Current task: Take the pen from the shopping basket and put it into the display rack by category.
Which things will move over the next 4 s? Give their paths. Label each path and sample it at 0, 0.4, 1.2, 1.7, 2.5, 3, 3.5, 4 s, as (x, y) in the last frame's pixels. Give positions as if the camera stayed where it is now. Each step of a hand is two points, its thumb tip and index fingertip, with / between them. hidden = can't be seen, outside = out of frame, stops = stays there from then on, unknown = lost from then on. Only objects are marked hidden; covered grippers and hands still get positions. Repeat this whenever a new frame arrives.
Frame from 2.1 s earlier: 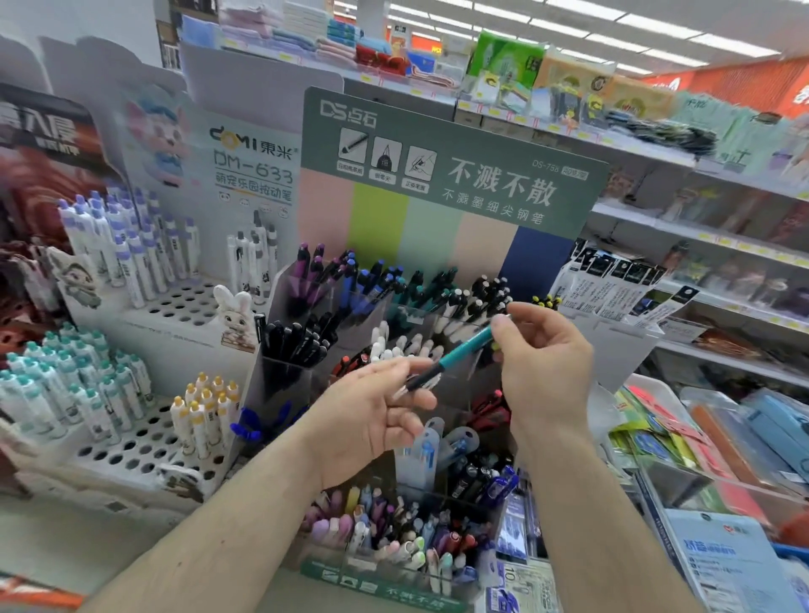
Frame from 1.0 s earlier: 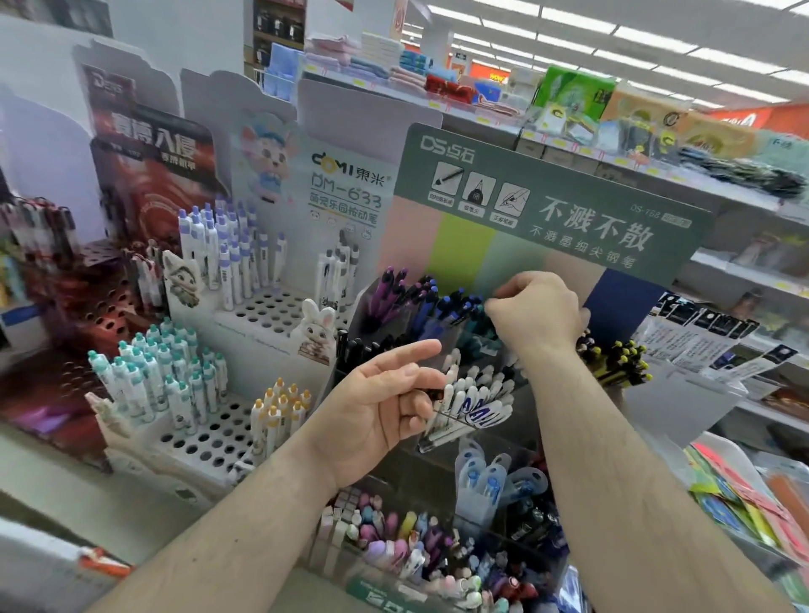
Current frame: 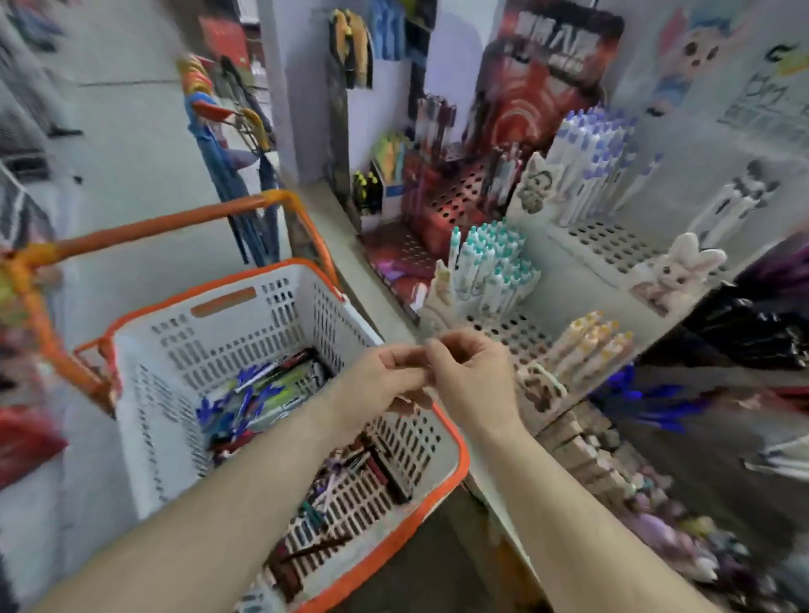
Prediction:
bunch of assorted pens: hidden hidden (349, 466) (347, 437) (294, 383) (273, 366) (313, 381) (310, 397)
purple pen with black grip: hidden hidden hidden hidden (308, 392) (298, 376) (328, 392) (326, 407)
left hand: (430, 379)/(447, 371) (319, 468)/(319, 452) (346, 498)/(323, 456) (340, 464)/(338, 449) (306, 352)/(300, 355) (309, 345)/(298, 338) (345, 378)/(345, 371) (341, 392)/(339, 389)
right hand: (430, 343)/(422, 355) (372, 394)/(379, 367) (363, 392)/(390, 365) (367, 374)/(390, 355) (343, 421)/(324, 441) (337, 410)/(310, 410) (330, 420)/(290, 414) (353, 375)/(353, 382)

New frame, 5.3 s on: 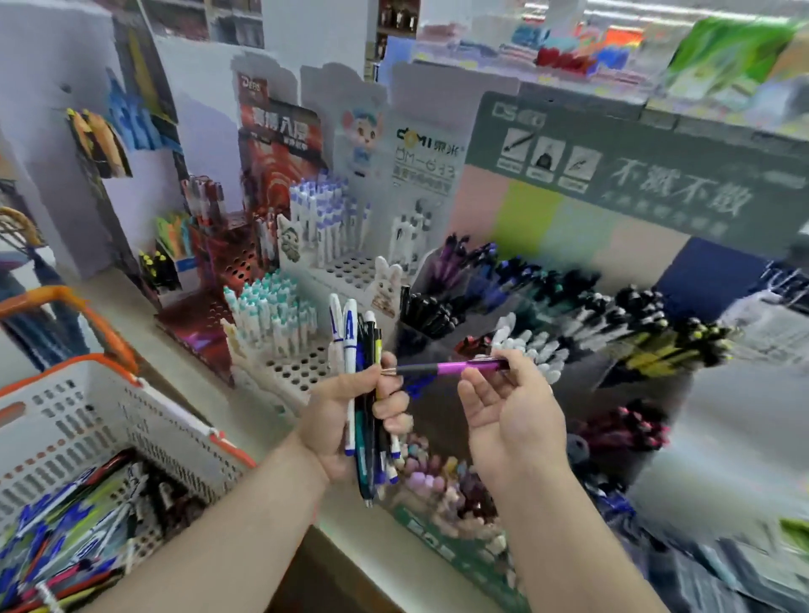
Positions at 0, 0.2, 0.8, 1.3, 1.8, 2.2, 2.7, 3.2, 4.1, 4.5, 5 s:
bunch of assorted pens: (363, 398) (390, 391) (378, 318) (372, 296) (373, 305) (392, 331) (397, 353) (388, 339) (393, 349) (443, 357) (514, 363)
purple pen with black grip: (445, 368) (462, 359) (519, 248) (466, 243) (456, 256) hidden hidden hidden hidden hidden hidden
black pen: hidden hidden (381, 307) (380, 294) (384, 302) (408, 314) (490, 329) (491, 297) hidden hidden hidden
yellow pen with black grip: hidden hidden hidden hidden hidden hidden (414, 338) (395, 319) (412, 333) (501, 352) (611, 358)
white pen with black grip: hidden hidden hidden hidden hidden hidden hidden hidden hidden (461, 352) (535, 344)
left hand: (395, 376)/(398, 362) (419, 355)/(424, 347) (402, 294)/(399, 288) (399, 289)/(400, 272) (402, 301)/(407, 290) (425, 329)/(421, 335) (436, 335)/(430, 341) (406, 305)/(408, 310) (425, 339)/(431, 339) (477, 331)/(495, 348) (560, 353)/(548, 349)
right hand: (501, 348)/(490, 349) (517, 337)/(510, 343) (582, 241)/(591, 226) (489, 212)/(485, 198) (462, 244)/(474, 231) (390, 276)/(411, 292) (555, 309)/(552, 299) (561, 307)/(565, 296) (407, 285)/(413, 300) (524, 290)/(518, 309) (689, 356)/(675, 355)

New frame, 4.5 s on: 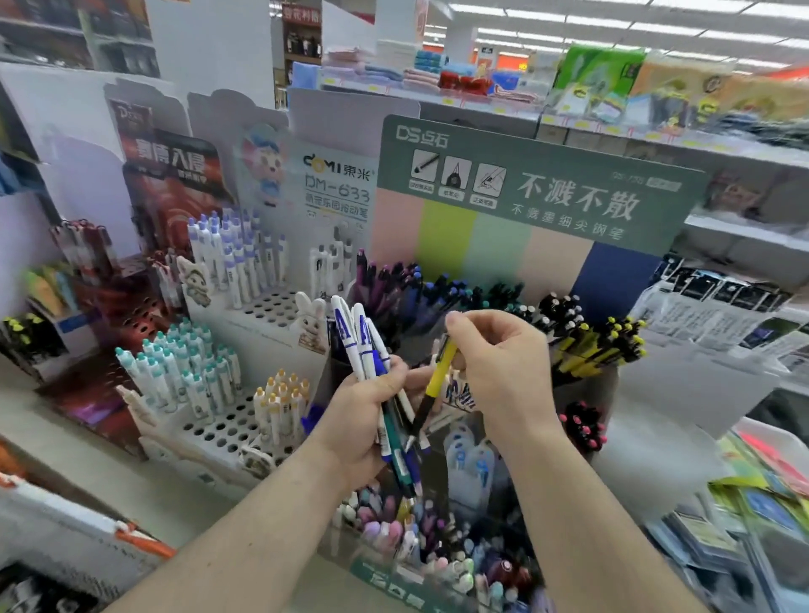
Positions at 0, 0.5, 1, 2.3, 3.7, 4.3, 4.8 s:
bunch of assorted pens: (378, 394) (451, 393) (489, 390) (482, 419) (386, 412) (401, 421) (372, 412)
yellow pen with black grip: (436, 382) (543, 370) (665, 333) hidden hidden hidden hidden
white pen with black grip: (397, 386) (468, 368) (507, 370) (512, 401) hidden hidden hidden
black pen: hidden hidden hidden hidden (400, 381) (421, 380) (471, 365)
left hand: (410, 361)/(431, 375) (494, 375)/(482, 371) (529, 364)/(518, 360) (527, 412)/(541, 401) (422, 383)/(420, 400) (444, 408)/(441, 411) (407, 388)/(409, 390)
right hand: (450, 313)/(447, 334) (610, 357)/(598, 358) (769, 325)/(763, 315) (513, 349)/(506, 333) (484, 324)/(480, 316) (429, 327)/(430, 340) (523, 309)/(523, 308)

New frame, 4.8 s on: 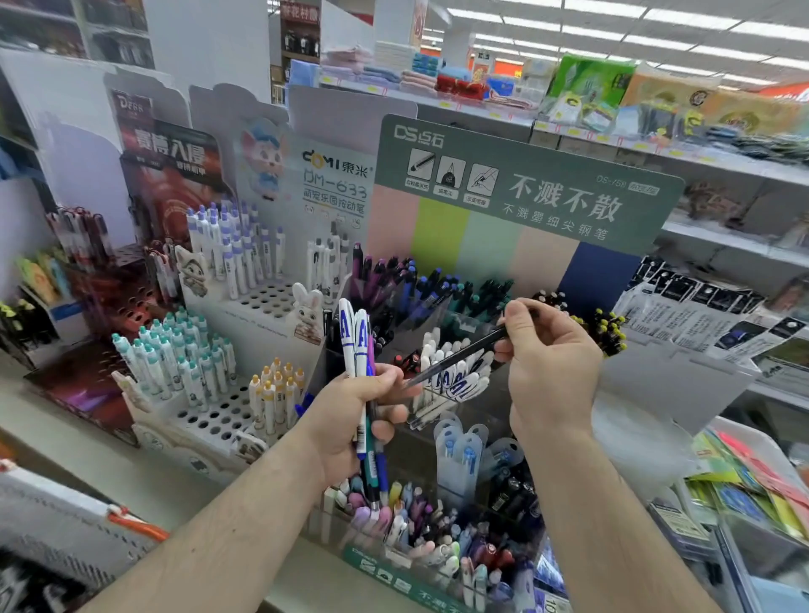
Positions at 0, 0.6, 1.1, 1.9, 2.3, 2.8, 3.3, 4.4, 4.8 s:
bunch of assorted pens: (364, 398) (303, 374) (275, 383) (324, 392) (346, 386) (316, 349) (299, 326) (343, 364) (352, 372)
black pen: (460, 354) (419, 305) (353, 326) hidden hidden hidden hidden hidden hidden
purple pen with black grip: (372, 367) (302, 347) (282, 354) (392, 344) (441, 334) (402, 292) (394, 235) hidden hidden
blue and clear pen: hidden hidden hidden (354, 424) (362, 417) (339, 375) (318, 353) (380, 372) (452, 330)
teal pen with black grip: hidden hidden hidden hidden hidden hidden hidden (346, 417) (365, 432)
left hand: (399, 376)/(400, 378) (330, 343)/(331, 344) (322, 368)/(319, 358) (350, 364)/(359, 358) (380, 356)/(389, 359) (335, 302)/(344, 303) (329, 297)/(338, 297) (379, 342)/(407, 352) (385, 346)/(401, 348)
right hand: (510, 301)/(511, 301) (480, 285)/(485, 269) (365, 301)/(353, 299) (401, 308)/(404, 299) (473, 307)/(495, 295) (446, 280)/(447, 269) (423, 200)/(417, 194) (395, 299)/(404, 322) (515, 289)/(508, 305)

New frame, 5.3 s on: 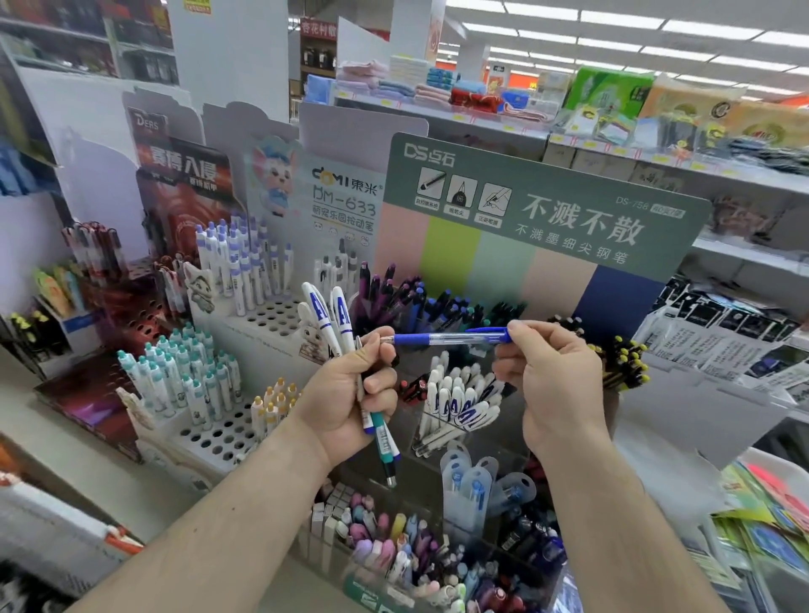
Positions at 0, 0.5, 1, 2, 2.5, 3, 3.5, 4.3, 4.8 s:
bunch of assorted pens: (354, 377) (355, 367) (355, 377) (392, 420) (411, 414) (399, 431) (404, 463) (379, 450) (372, 446)
blue and clear pen: (449, 337) (495, 270) (433, 301) hidden hidden hidden hidden hidden hidden
white pen with blue markings: (331, 341) (340, 333) (345, 340) (469, 356) (531, 364) (465, 387) hidden hidden hidden
white pen with blue markings: (353, 359) (357, 349) (358, 358) (397, 373) (409, 371) (402, 387) (433, 406) (525, 354) (450, 397)
teal pen with black grip: (380, 430) (375, 422) (366, 435) (386, 481) (416, 481) (399, 495) (386, 515) (388, 490) (383, 481)
left hand: (384, 343)/(393, 334) (388, 339)/(402, 335) (392, 357)/(403, 351) (440, 390)/(451, 405) (428, 368)/(457, 376) (431, 397)/(448, 408) (455, 429)/(468, 443) (411, 389)/(431, 386) (399, 378)/(417, 379)
right hand: (510, 323)/(508, 326) (550, 266)/(554, 243) (443, 281)/(429, 273) (489, 307)/(491, 327) (593, 345)/(611, 330) (472, 366)/(468, 359) (453, 360)/(461, 334) (588, 340)/(594, 331) (461, 358)/(455, 356)

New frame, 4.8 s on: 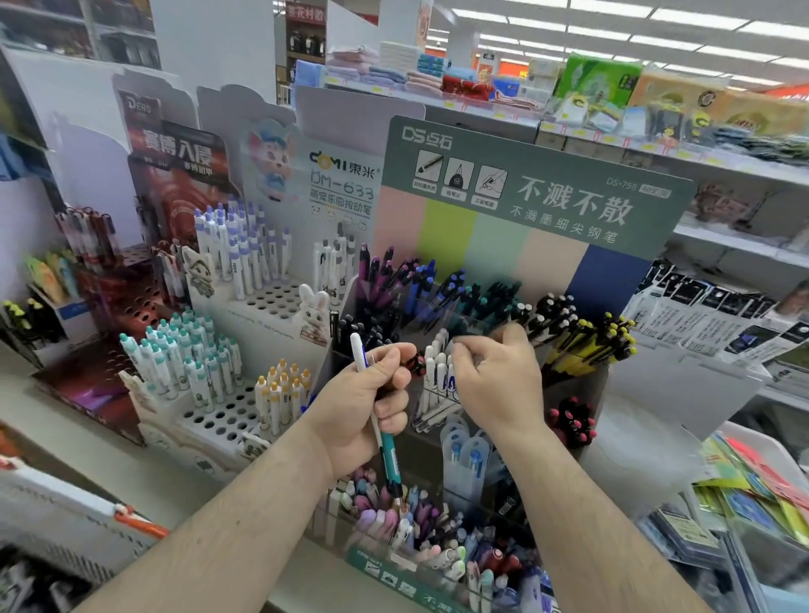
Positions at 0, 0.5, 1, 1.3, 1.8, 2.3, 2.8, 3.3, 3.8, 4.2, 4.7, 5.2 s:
bunch of assorted pens: (377, 417) (368, 382) hidden hidden hidden hidden hidden hidden hidden hidden hidden hidden
teal pen with black grip: (388, 449) (388, 403) (457, 352) (480, 334) (520, 262) (496, 264) hidden hidden hidden hidden hidden hidden
white pen with blue markings: (369, 394) (355, 368) (369, 382) (397, 387) (381, 379) (376, 380) (387, 384) (449, 365) (516, 331) (495, 335) (566, 357) (507, 408)
left hand: (401, 352)/(418, 354) (368, 321)/(388, 318) (393, 330)/(411, 344) (431, 330)/(445, 337) (411, 334)/(424, 340) (411, 342)/(421, 347) (422, 349)/(435, 354) (452, 370)/(463, 375) (400, 337)/(437, 339) (379, 358)/(412, 359) (414, 375)/(443, 374) (422, 403)/(449, 402)
right hand: (459, 335)/(453, 334) (387, 422)/(400, 422) (489, 350)/(503, 331) (533, 324)/(529, 305) (561, 239)/(567, 220) (513, 234)/(506, 216) (484, 275)/(485, 253) (458, 330)/(464, 350) (578, 314)/(583, 312) (543, 303)/(553, 288) (616, 331)/(622, 316) (524, 384)/(524, 381)

